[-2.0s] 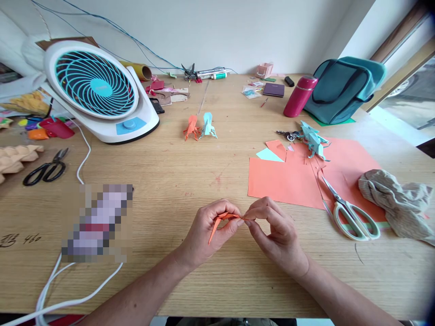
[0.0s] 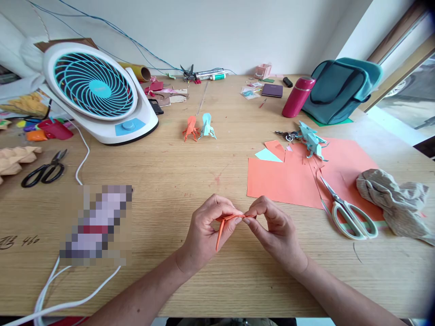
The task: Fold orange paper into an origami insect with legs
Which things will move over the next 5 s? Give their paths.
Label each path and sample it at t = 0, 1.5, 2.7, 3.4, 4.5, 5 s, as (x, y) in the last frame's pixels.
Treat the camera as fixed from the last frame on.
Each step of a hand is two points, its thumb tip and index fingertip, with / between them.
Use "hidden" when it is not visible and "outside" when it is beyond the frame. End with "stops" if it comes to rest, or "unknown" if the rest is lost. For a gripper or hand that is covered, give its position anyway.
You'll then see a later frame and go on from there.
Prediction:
partly folded orange paper insect: (227, 218) (229, 214) (234, 210) (238, 209) (243, 212) (242, 217)
left hand: (240, 218)/(245, 218) (237, 214)/(245, 208) (239, 213)/(235, 211) (239, 211)/(235, 212) (235, 214)/(236, 219) (242, 227)/(242, 211)
right hand: (245, 218)/(248, 222) (243, 217)/(248, 223) (237, 219)/(238, 218) (241, 216)/(243, 217) (238, 223)/(244, 221) (238, 227)/(242, 223)

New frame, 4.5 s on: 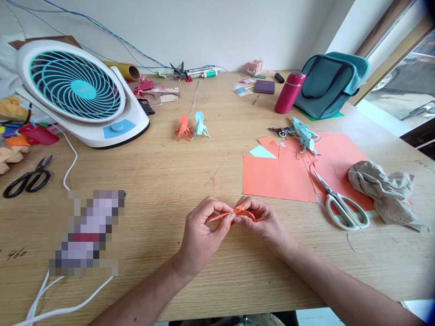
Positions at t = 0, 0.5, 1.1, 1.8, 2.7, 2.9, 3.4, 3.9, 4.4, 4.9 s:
partly folded orange paper insect: (239, 211) (238, 215) (236, 214) (225, 214) (219, 218) (219, 220) (219, 219) (221, 217) (218, 221) (216, 225)
left hand: (231, 213)/(232, 218) (238, 226)/(237, 210) (243, 226)/(244, 204) (235, 216)/(242, 214) (233, 215)/(238, 216) (233, 216)/(238, 215) (234, 215)/(240, 216) (236, 215)/(240, 216) (231, 216)/(236, 219) (228, 215)/(236, 215)
right hand: (234, 223)/(240, 219) (234, 226)/(238, 221) (234, 221)/(238, 223) (234, 222)/(234, 219) (241, 218)/(243, 221) stops

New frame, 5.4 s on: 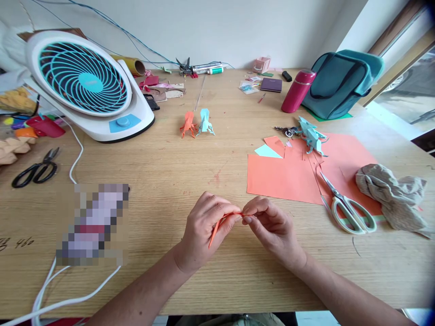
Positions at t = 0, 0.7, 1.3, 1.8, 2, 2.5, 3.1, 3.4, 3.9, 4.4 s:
left hand: (237, 215)/(242, 215) (239, 214)/(242, 218) (238, 213)/(241, 219) (239, 215)/(243, 219) (240, 217)/(243, 222) (239, 215)/(241, 222) (239, 214)/(240, 222) (237, 213)/(241, 217) (238, 214)/(238, 223) (242, 214)/(237, 226)

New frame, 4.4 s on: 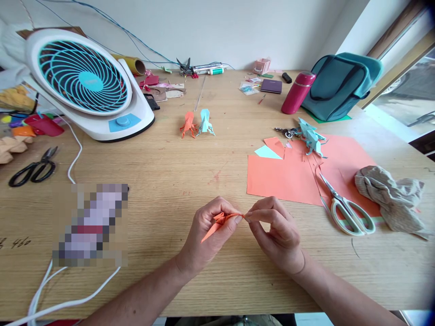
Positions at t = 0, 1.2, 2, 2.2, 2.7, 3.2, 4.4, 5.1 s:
partly folded orange paper insect: (220, 219) (221, 222) (220, 219) (220, 224) (223, 219) (223, 219) (233, 204) (240, 207)
left hand: (242, 215)/(238, 227) (238, 218)/(238, 226) (234, 216)/(237, 219) (232, 217)/(235, 221) (237, 216)/(239, 218) (236, 215)/(240, 219) (234, 206)/(234, 205) (238, 208)/(237, 210)
right hand: (251, 218)/(245, 221) (249, 219)/(245, 222) (244, 218)/(244, 221) (241, 220)/(244, 222) (246, 213)/(247, 217) (243, 213)/(244, 217) (252, 206)/(253, 208) (239, 212)/(240, 213)

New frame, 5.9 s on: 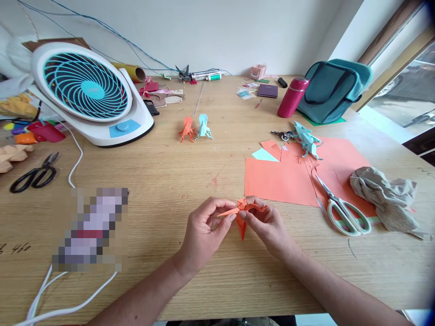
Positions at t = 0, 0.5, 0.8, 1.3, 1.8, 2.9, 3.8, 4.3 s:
partly folded orange paper insect: (242, 209) (244, 210) (242, 216) (239, 214) (242, 213) (246, 216) (251, 214) (248, 213)
left hand: (235, 214)/(237, 210) (229, 215)/(242, 211) (228, 212)/(241, 212) (222, 214)/(234, 214) (224, 214)/(234, 216) (228, 216)/(236, 222) (225, 210)/(232, 217) (229, 213)/(238, 214)

